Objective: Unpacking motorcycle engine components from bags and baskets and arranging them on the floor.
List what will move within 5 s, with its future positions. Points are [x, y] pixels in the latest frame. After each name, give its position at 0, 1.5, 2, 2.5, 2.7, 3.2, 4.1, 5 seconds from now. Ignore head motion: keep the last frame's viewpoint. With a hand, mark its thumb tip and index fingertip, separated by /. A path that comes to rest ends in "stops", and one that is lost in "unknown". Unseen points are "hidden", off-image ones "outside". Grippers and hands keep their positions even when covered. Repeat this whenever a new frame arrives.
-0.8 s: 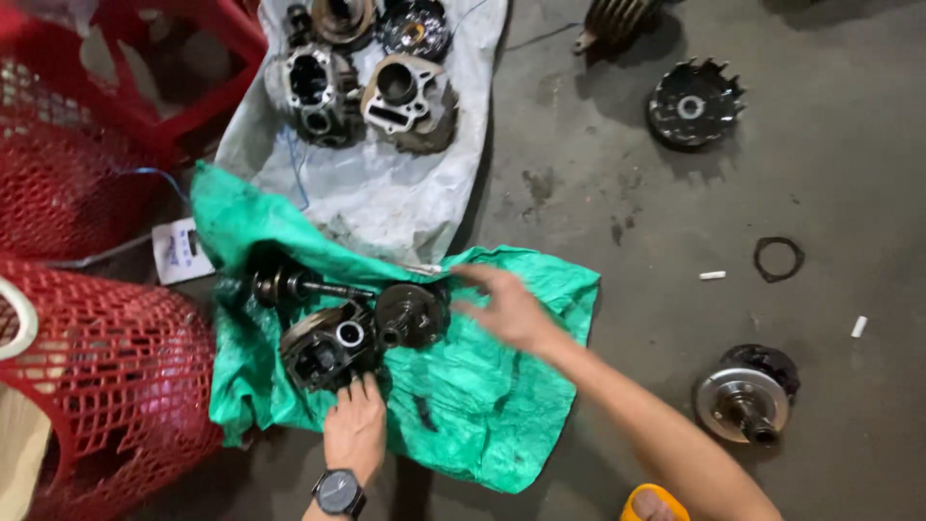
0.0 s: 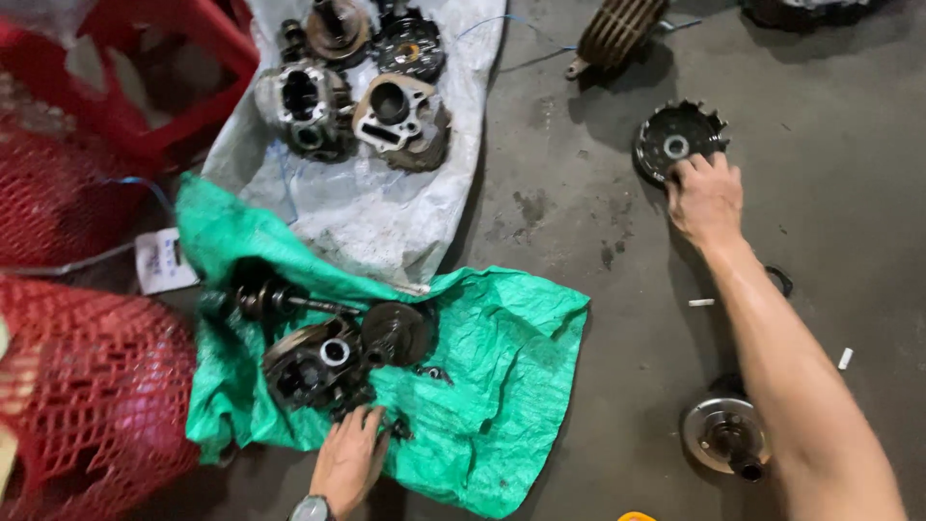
black toothed clutch basket: [680, 142] [409, 417] [398, 425] [414, 429] stops
brown finned cylinder block: [621, 30] [621, 30] [608, 25] [598, 20] [594, 18] [616, 67] [439, 321] hidden
left hand: [385, 438]/[380, 406] [456, 430]/[457, 397] [356, 465]/[345, 439] [361, 451]/[351, 425] [361, 450]/[354, 424] [369, 431]/[362, 408] [317, 493]/[317, 459] [665, 265]/[664, 170]
right hand: [665, 183]/[672, 174] [592, 137]/[588, 76] unknown

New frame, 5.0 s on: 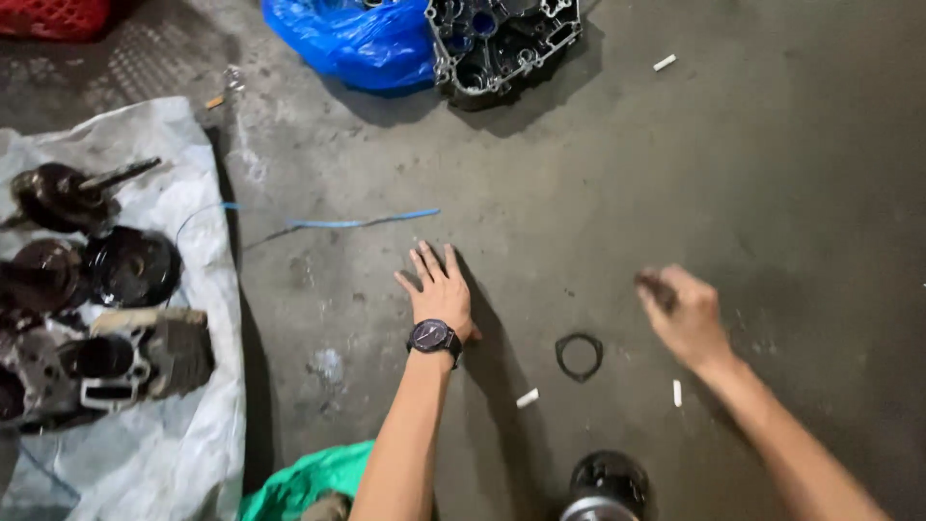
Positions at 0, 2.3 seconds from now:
large dark crankcase half: [502, 42] [192, 458]
left hand: [479, 335]/[441, 247] outside
right hand: [644, 291]/[642, 276] outside/[408, 496]

